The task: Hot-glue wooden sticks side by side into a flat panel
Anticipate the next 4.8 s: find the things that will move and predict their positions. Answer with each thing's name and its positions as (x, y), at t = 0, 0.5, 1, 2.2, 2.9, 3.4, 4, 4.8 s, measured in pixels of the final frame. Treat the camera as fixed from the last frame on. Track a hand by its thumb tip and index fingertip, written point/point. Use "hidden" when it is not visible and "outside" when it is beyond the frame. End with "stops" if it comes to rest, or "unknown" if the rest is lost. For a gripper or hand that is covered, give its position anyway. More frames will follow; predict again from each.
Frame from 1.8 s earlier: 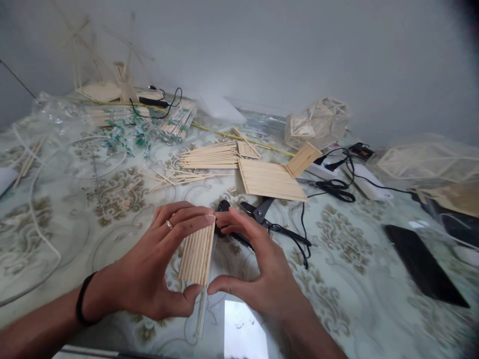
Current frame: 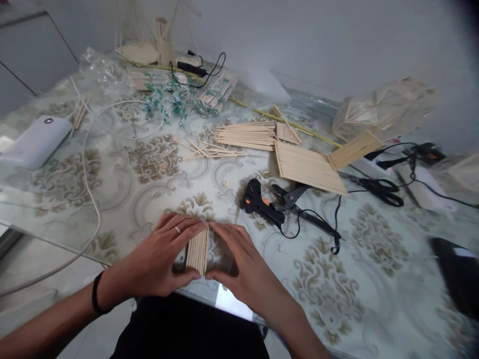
small panel of wooden sticks: (197, 250) (199, 250) (201, 248) (200, 248) (201, 250) (200, 250) (200, 251) (238, 213)
left hand: (197, 265)/(212, 228) (200, 270)/(213, 226) (203, 269)/(211, 229) (202, 267)/(209, 229) (203, 268)/(209, 229) (202, 266)/(211, 229) (200, 274)/(213, 226) (240, 233)/(265, 189)
right hand: (206, 273)/(204, 222) (210, 269)/(206, 221) (211, 266)/(206, 222) (212, 267)/(208, 230) (211, 258)/(204, 232) (212, 248)/(204, 233) (260, 209)/(259, 195) (233, 254)/(244, 183)

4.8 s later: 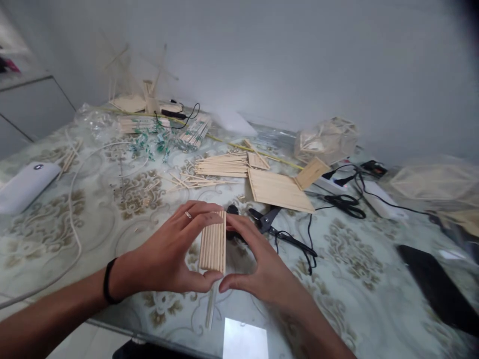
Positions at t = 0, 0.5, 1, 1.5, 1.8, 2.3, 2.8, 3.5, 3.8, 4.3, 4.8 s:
small panel of wooden sticks: (213, 244) (219, 242) (218, 246) (223, 248) (221, 247) (213, 242) (214, 244) (208, 232) (206, 230) (211, 222) (215, 232)
left hand: (216, 265)/(228, 223) (223, 292)/(229, 217) (219, 291)/(227, 222) (219, 296)/(228, 210) (220, 277)/(224, 213) (213, 247)/(213, 255) (212, 250)/(208, 259) (214, 236)/(211, 247) (210, 232)/(209, 242) (217, 236)/(211, 242) (219, 251)/(220, 248)
right hand: (212, 288)/(219, 214) (219, 280)/(235, 209) (218, 283)/(238, 211) (221, 285)/(247, 218) (219, 286)/(243, 221) (212, 289)/(234, 211) (230, 240)/(226, 247) (245, 234)/(250, 263) (228, 241)/(228, 251) (238, 232)/(234, 256) (223, 258)/(233, 274)

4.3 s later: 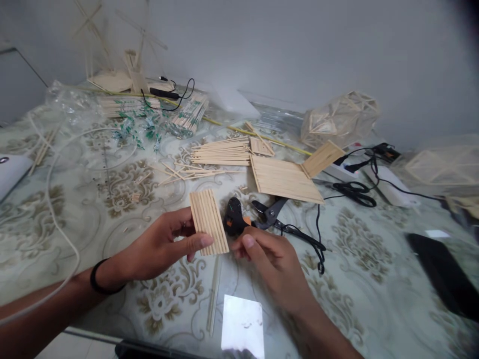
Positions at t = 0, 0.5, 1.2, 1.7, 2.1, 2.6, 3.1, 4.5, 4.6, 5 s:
small panel of wooden sticks: (209, 222) (214, 233) (215, 239) (215, 242) (215, 240) (215, 241) (214, 247) (211, 244) (211, 242) (211, 240)
left hand: (215, 240)/(209, 245) (218, 257)/(219, 250) (220, 267)/(214, 261) (220, 268)/(214, 264) (222, 266)/(213, 262) (218, 260)/(215, 263) (216, 249)/(215, 253) (213, 250)/(212, 262) (213, 250)/(209, 261) (211, 244)/(208, 258)
right hand: (241, 233)/(236, 259) (224, 264)/(235, 280) (223, 267)/(247, 288) (221, 269)/(247, 287) (222, 267)/(240, 294) (225, 267)/(247, 292) (226, 270)/(249, 294) (225, 278)/(226, 304) (228, 277)/(222, 302) (224, 266)/(219, 294)

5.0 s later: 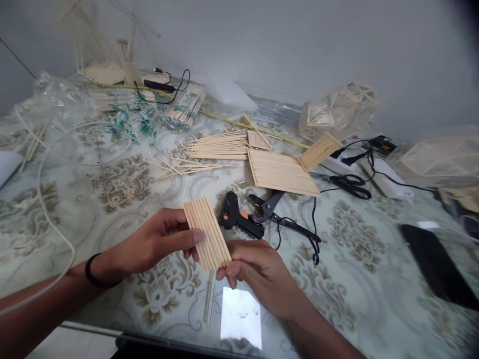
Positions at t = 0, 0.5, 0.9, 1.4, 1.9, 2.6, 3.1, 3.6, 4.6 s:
small panel of wooden sticks: (207, 233) (207, 233) (209, 239) (204, 228) (212, 250) (224, 240) (225, 240) (225, 245) (218, 234)
left hand: (207, 237)/(205, 251) (205, 235)/(203, 249) (211, 244)/(211, 259) (206, 228)/(200, 244) (215, 252)/(204, 265) (217, 280)/(209, 290) (215, 273)/(209, 280) (212, 265)/(199, 275) (214, 267)/(200, 280)
right hand: (220, 258)/(216, 286) (225, 266)/(222, 291) (224, 266)/(238, 289) (220, 260)/(226, 278) (209, 273)/(225, 284) (216, 262)/(209, 275) (217, 266)/(210, 264) (216, 266)/(213, 262) (205, 257)/(220, 267)

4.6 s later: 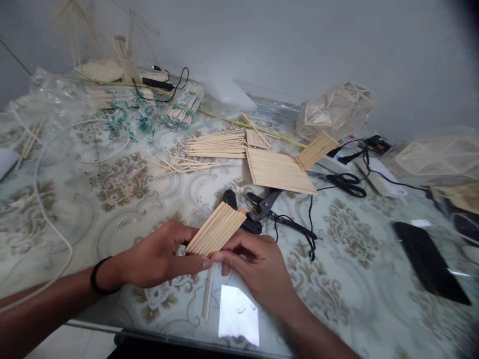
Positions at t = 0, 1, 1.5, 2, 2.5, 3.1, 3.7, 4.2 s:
small panel of wooden sticks: (216, 231) (214, 228) (219, 237) (220, 237) (215, 235) (211, 229) (213, 236) (217, 243)
left hand: (213, 263)/(199, 276) (214, 265)/(204, 277) (216, 275)/(214, 284) (216, 276)/(215, 286) (210, 267)/(202, 281) (212, 262)/(201, 275) (214, 274)/(209, 289) (212, 286)/(214, 294)
right hand: (203, 253)/(218, 263) (210, 255)/(218, 259) (213, 252)/(226, 266) (215, 262)/(225, 267) (213, 250)/(224, 261) (207, 244)/(217, 254) (218, 239)/(225, 260) (222, 257)/(227, 265)

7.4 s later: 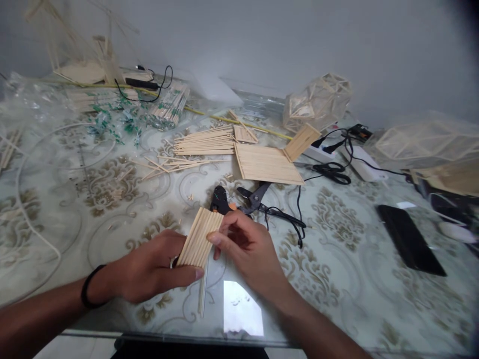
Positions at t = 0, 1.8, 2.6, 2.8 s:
left hand: (204, 268)/(193, 276) (207, 258)/(198, 262) (201, 248)/(190, 262) (198, 246)/(182, 257)
right hand: (201, 237)/(218, 240) (203, 243)/(217, 250) (199, 244)/(210, 252) (197, 246)/(212, 252)

